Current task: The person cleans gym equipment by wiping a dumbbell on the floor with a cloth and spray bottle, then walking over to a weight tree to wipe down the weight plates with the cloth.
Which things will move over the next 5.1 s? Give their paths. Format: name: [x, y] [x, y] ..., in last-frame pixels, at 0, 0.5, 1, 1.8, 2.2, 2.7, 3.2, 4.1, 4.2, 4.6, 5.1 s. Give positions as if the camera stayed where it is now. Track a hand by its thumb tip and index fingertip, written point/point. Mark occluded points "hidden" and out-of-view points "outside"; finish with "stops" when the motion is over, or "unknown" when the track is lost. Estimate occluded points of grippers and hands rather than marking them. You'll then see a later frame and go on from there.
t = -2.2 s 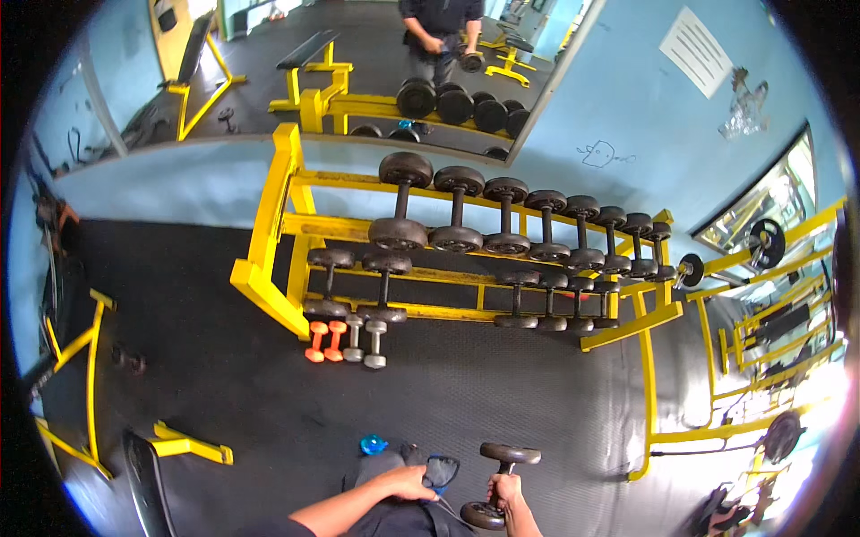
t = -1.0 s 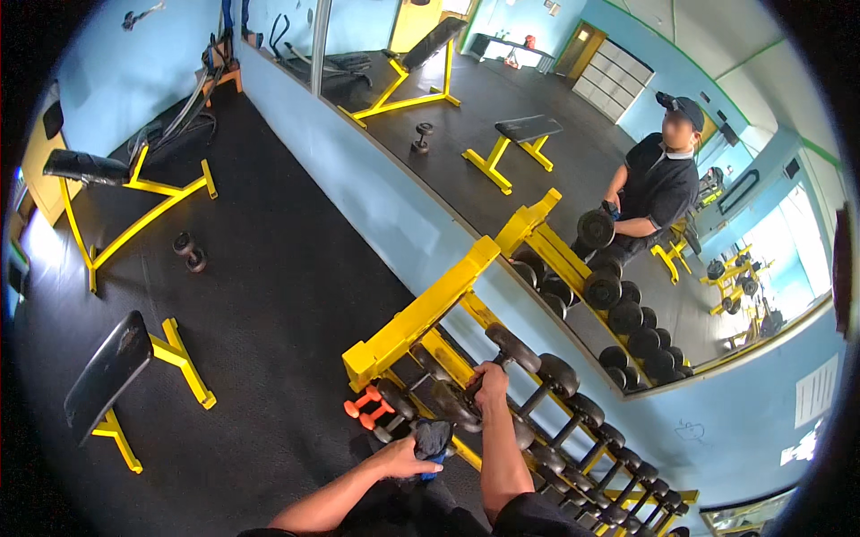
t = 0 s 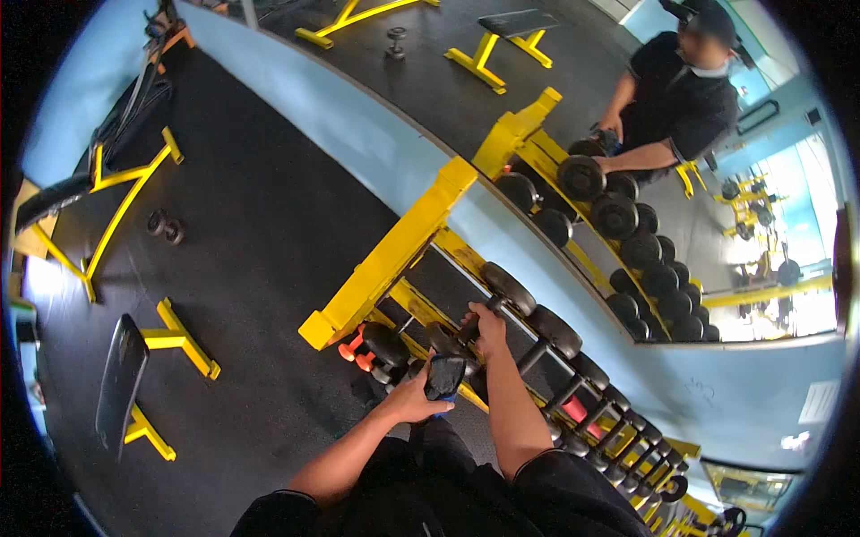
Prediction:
worn black plate dumbbell: [165, 227] [165, 227] [165, 227] [165, 227] [165, 227] [165, 227] [166, 233] [171, 243] [165, 246] [183, 332] [213, 451]
gray and blue cleaning cloths: [443, 380] [401, 403] [320, 440] [161, 357] [128, 276] [129, 257] [158, 244] [180, 254] [177, 260] [181, 343] [245, 457]
left hand: [450, 407]/[429, 352] [407, 430]/[406, 404] [332, 453]/[328, 433] [161, 359]/[170, 355] [127, 274]/[135, 278] [125, 246]/[138, 256] [153, 230]/[164, 238] [165, 244]/[181, 250] [164, 247]/[180, 251] [171, 331]/[189, 334] [229, 454]/[245, 449]
right hand: [472, 306]/[472, 310] [425, 403]/[427, 397] [346, 434]/[352, 421] [173, 339]/[182, 325] [134, 257]/[143, 247] [132, 210]/[140, 204] [163, 222]/[165, 223] [162, 232]/[163, 236] [160, 236]/[162, 239] [174, 322]/[176, 323] [205, 446]/[207, 445]

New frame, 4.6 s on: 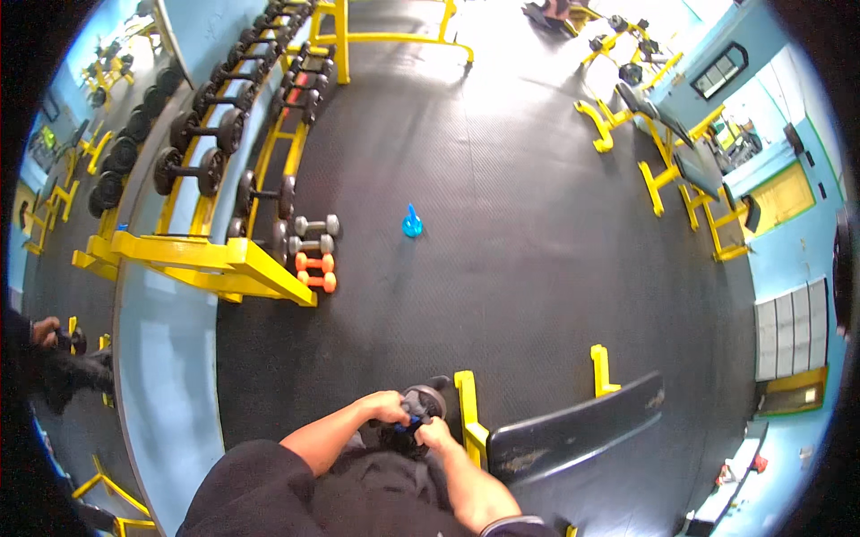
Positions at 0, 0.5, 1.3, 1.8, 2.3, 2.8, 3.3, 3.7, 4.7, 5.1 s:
worn black plate dumbbell: [417, 420] [506, 310] [534, 196] [447, 142] [393, 162] [389, 171] [367, 168] stops
gray and blue cleaning cloths: [415, 408] [450, 264] [454, 151] [427, 155] [443, 162] [446, 161] [435, 151] [432, 160] [388, 192] [387, 139]
blue spray bottle: [413, 224] [413, 224] [413, 224] [413, 224] [413, 224] [413, 224] [413, 224] [413, 224] [404, 150] [412, 119]
left hand: [409, 425]/[402, 409] [457, 275]/[446, 272] [465, 153]/[452, 163] [438, 147]/[435, 162] [445, 149]/[449, 162] [447, 152]/[452, 158] [439, 144]/[441, 152] [435, 148]/[437, 158] [398, 181]/[394, 194] [392, 148]/[390, 148]
right hand: [417, 436]/[419, 435] [508, 318]/[508, 318] [536, 195]/[540, 200] [455, 142]/[451, 140] [403, 154]/[395, 157] [399, 156]/[391, 164] [361, 154]/[353, 169] [361, 146]/[349, 150] [418, 145]/[402, 154] [411, 117]/[396, 122]

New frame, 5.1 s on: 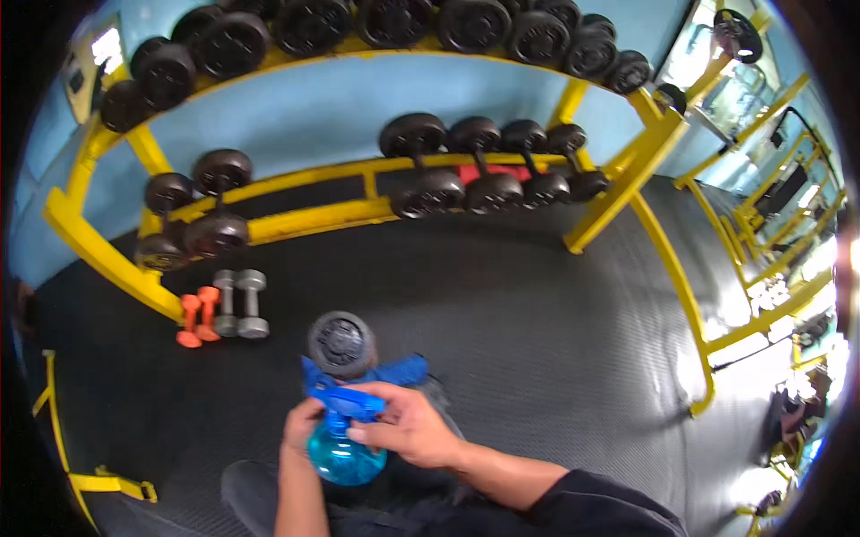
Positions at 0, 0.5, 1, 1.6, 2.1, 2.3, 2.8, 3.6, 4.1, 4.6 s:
worn black plate dumbbell: [343, 348] [343, 348] [343, 348] [355, 349] [356, 347] [363, 346] [358, 348] [347, 344] [347, 350] [345, 355]
gray and blue cleaning cloths: [365, 375] [342, 350] [333, 380] [292, 325] [300, 322] [326, 324] [390, 359] [388, 306] [354, 309] [350, 320]
blue spray bottle: [347, 439] [387, 402] [381, 412] [401, 412] [406, 397] [424, 360] stops
left hand: [323, 393]/[342, 388] [366, 360]/[394, 359] [380, 386]/[359, 369] [306, 354]/[284, 344] [316, 350]/[292, 339] [336, 351]/[308, 336] [385, 361]/[370, 353] [373, 367]/[326, 341] [402, 386]/[354, 345] [390, 407]/[342, 366]
right hand: [356, 434]/[344, 392] [413, 378]/[434, 332] [397, 367]/[414, 305] [395, 382]/[392, 371] [408, 370]/[409, 343] [428, 347]/[447, 318] [451, 362]/[471, 325] [378, 327]/[375, 304] [363, 330]/[362, 309] [352, 341]/[354, 324]

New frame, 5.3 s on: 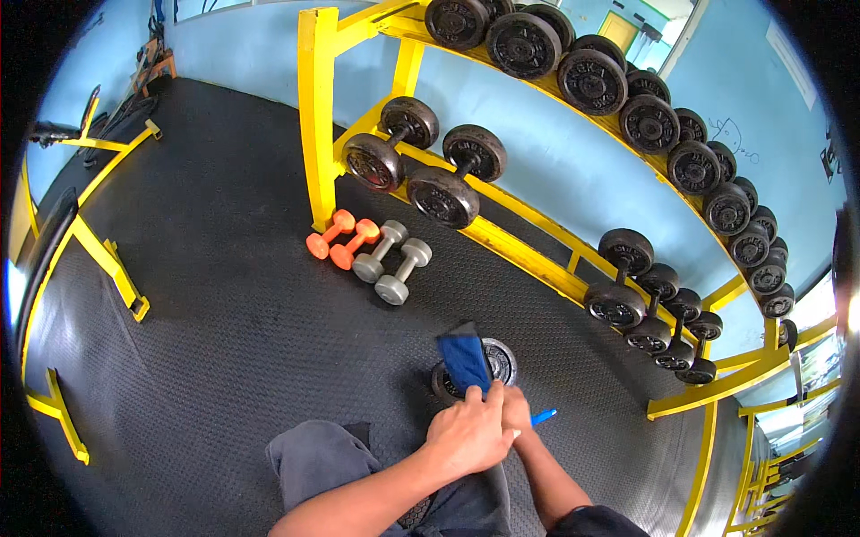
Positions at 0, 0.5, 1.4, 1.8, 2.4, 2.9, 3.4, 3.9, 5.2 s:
worn black plate dumbbell: [477, 372] [473, 371] [485, 369] [485, 365] [497, 366] [492, 374] [470, 372] [466, 388] [383, 404]
gray and blue cleaning cloths: [465, 358] [504, 355] [524, 401] [504, 359] [468, 423] [510, 364] [486, 451] [454, 415] [372, 439]
left hand: [516, 432]/[493, 383] [508, 440]/[493, 396] [507, 434]/[489, 402] [507, 434]/[490, 399] [499, 420]/[477, 383] [484, 379]/[459, 341] [506, 361]/[489, 348] [458, 375]/[454, 365] [345, 391]/[326, 388]
right hand: [490, 401]/[495, 398] [472, 352]/[484, 335] [525, 396]/[543, 388] [499, 342]/[504, 343] [444, 422]/[446, 413] [512, 364]/[514, 366] [504, 435]/[500, 430] [465, 403]/[441, 400] [373, 435]/[374, 426]

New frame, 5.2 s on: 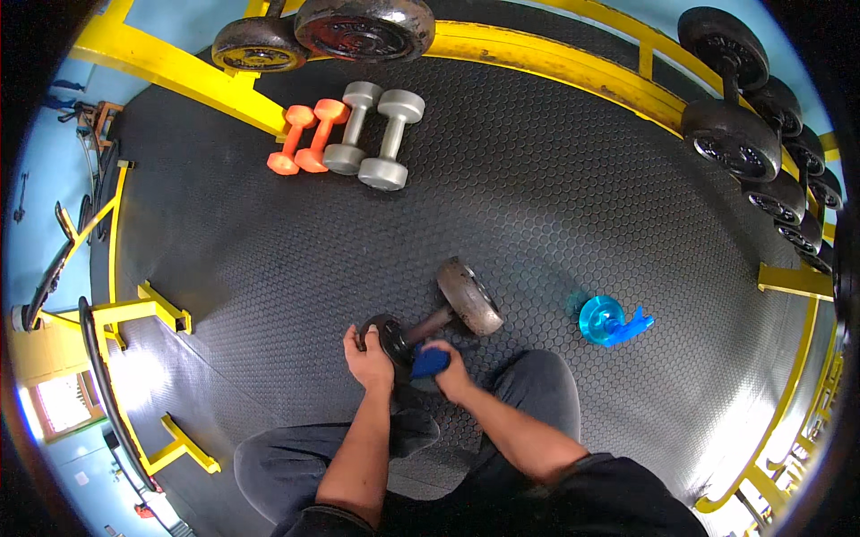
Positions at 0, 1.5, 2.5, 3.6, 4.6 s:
gray and blue cleaning cloths: [430, 365] [466, 286] [475, 269] [465, 268] [502, 327]
left hand: [375, 327]/[359, 325] [388, 336]/[375, 329] [404, 331]/[382, 325] [406, 343]/[385, 333] [389, 330]/[368, 323]
right hand: [429, 361]/[429, 348] [443, 332]/[444, 311] [457, 304]/[457, 288] [459, 276]/[474, 250] [522, 318]/[497, 311]

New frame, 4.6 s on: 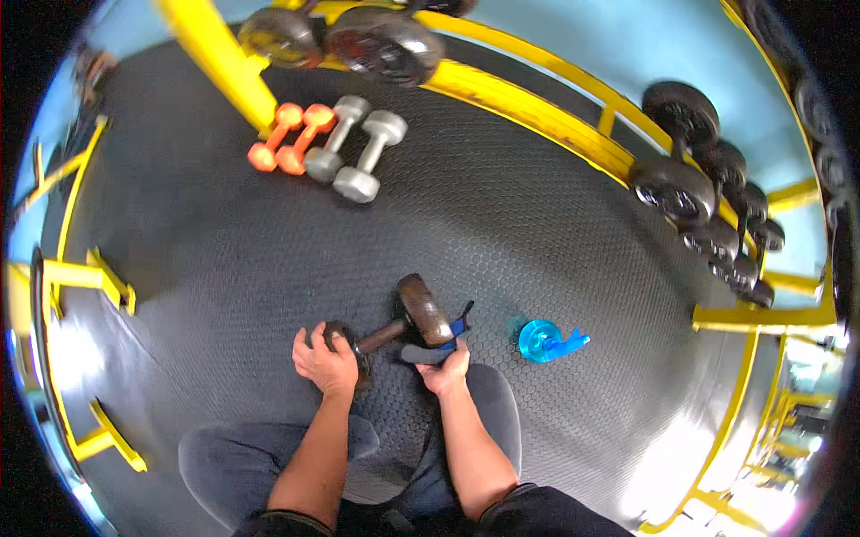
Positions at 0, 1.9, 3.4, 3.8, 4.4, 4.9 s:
worn black plate dumbbell: [384, 334] [412, 340] [386, 378] [411, 382] [406, 378] [387, 392]
gray and blue cleaning cloths: [438, 344] [398, 297] [456, 357] [407, 361] [420, 329] [408, 346]
blue spray bottle: [547, 342] [547, 342] [547, 342] [547, 342] [506, 379] [499, 423]
left hand: [334, 333]/[314, 324] [383, 337]/[296, 278] [388, 413]/[359, 321] [397, 398]/[394, 335] [412, 373]/[397, 302] [402, 388]/[386, 306]
right hand: [458, 336]/[434, 328] [358, 325]/[360, 321] [449, 347]/[447, 340] [532, 356]/[554, 351] [509, 372]/[523, 329] [482, 405]/[480, 379]

